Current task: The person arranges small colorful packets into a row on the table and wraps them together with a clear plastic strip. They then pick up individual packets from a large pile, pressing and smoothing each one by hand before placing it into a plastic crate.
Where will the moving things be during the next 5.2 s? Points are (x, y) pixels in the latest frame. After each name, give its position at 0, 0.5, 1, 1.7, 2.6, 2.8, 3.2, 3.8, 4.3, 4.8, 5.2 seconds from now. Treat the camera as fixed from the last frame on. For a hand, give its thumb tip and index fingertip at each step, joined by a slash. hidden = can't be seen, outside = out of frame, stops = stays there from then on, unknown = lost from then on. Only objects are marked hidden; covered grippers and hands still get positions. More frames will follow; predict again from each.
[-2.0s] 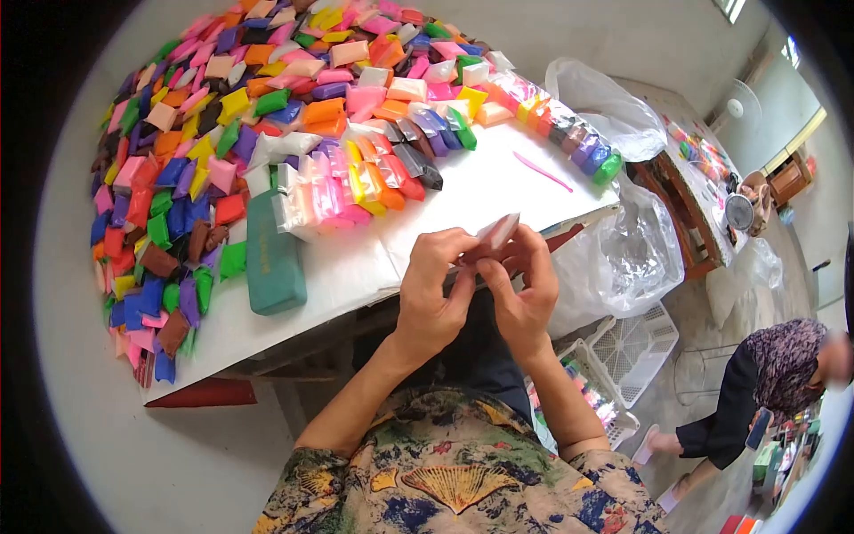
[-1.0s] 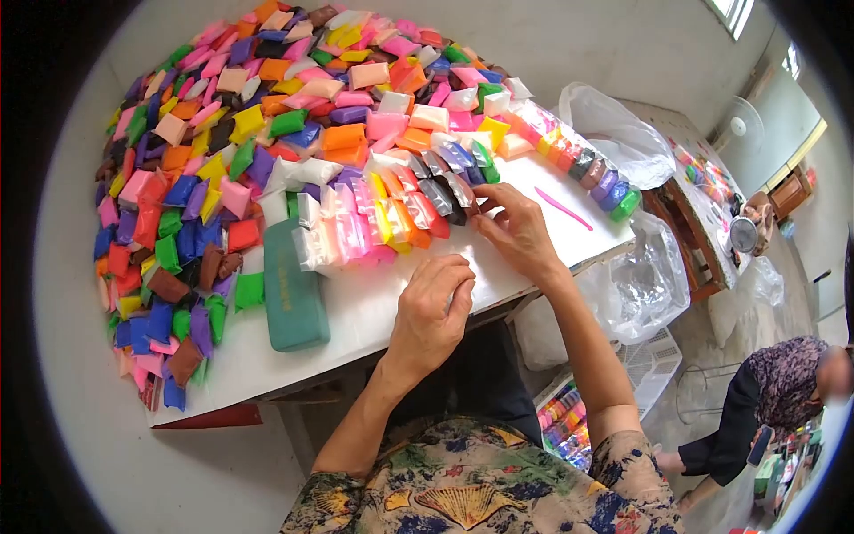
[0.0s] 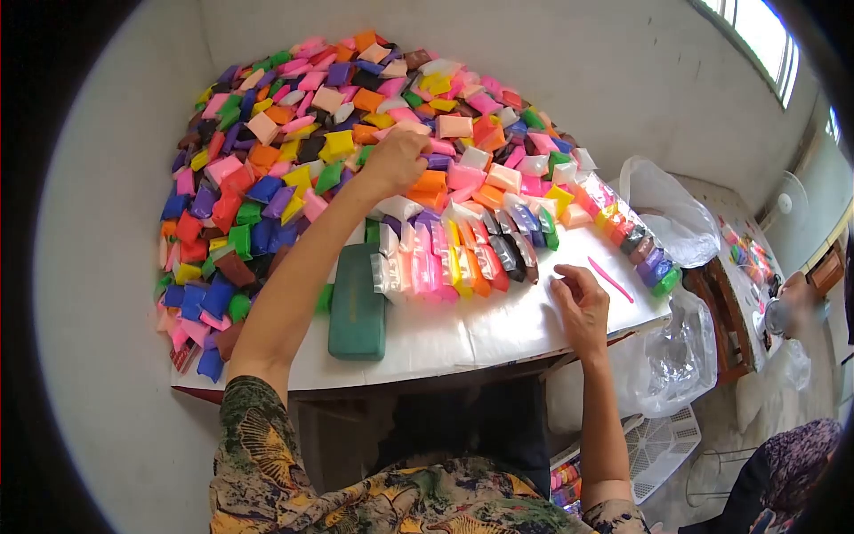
purple clay packet: (435, 162) (442, 161) (524, 301) (517, 338) (530, 326) (531, 325) (535, 333) (555, 254) (538, 248) stops
left hand: (420, 159)/(422, 151) (430, 161)/(425, 151) (506, 310)/(501, 290) (489, 361)/(497, 321) (508, 348)/(508, 343) (506, 349)/(510, 344) (507, 358)/(513, 344) (505, 336)/(505, 330) (507, 337)/(504, 331) (400, 262)/(405, 248) (374, 148)/(379, 143)
right hand: (555, 281)/(558, 271) (560, 281)/(558, 272) (576, 273)/(570, 265) (514, 356)/(525, 323) (538, 354)/(545, 354) (542, 355)/(548, 353) (543, 349)/(574, 320) (559, 273)/(571, 252) (545, 270)/(550, 248) (562, 288)/(569, 269) (564, 289)/(568, 273)

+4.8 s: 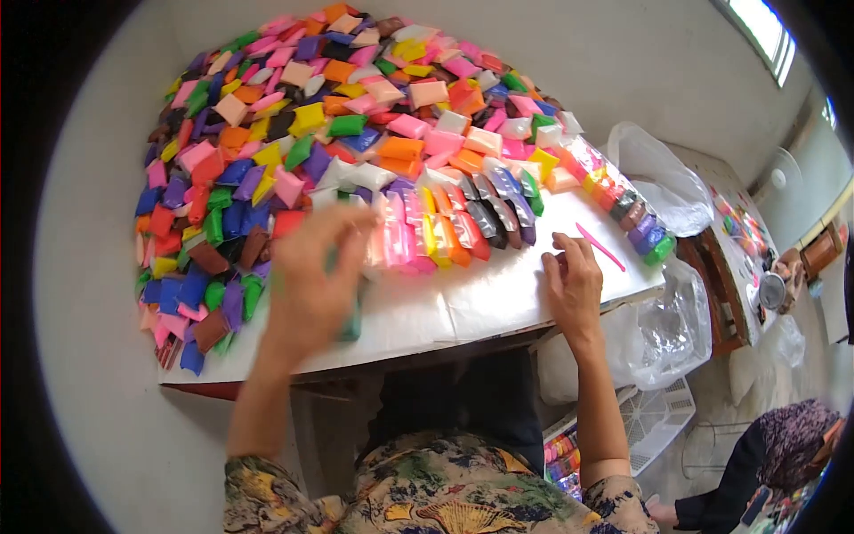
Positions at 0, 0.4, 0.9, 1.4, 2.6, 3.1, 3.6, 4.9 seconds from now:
blue clay packet: (360, 139) (360, 139) (370, 137) (407, 157) (509, 299) (516, 301) (515, 293) (560, 233)
left hand: (363, 234)/(368, 218) (343, 118)/(349, 113) (373, 153)/(364, 130) (403, 188)/(417, 106) (487, 298)/(495, 284) (492, 317)/(492, 298) (493, 317)/(492, 312) (490, 300)/(493, 285)
right hand: (548, 256)/(555, 235) (550, 257)/(554, 240) (550, 256)/(553, 240) (557, 254)/(558, 241) (507, 329)/(516, 288) (554, 318)/(563, 299) (531, 319)/(538, 317) (562, 250)/(566, 211)

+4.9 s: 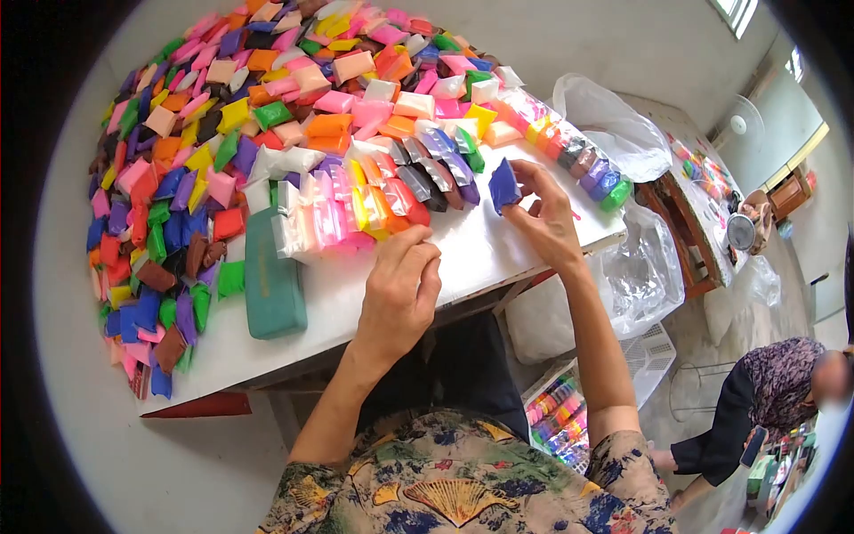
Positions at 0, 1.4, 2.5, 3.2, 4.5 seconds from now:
blue clay packet: (503, 187) (477, 175) stops
green clay packet: (272, 115) (274, 113) (462, 259) (448, 267) (464, 256)
left hand: (433, 268)/(433, 252) (264, 123)/(266, 104) (442, 262)/(458, 222) (415, 267)/(421, 253) (449, 295)/(445, 287)
right hand: (506, 205)/(507, 163) (509, 216)/(510, 202) (484, 278)/(475, 242) (452, 299)/(451, 255) (485, 280)/(491, 279)

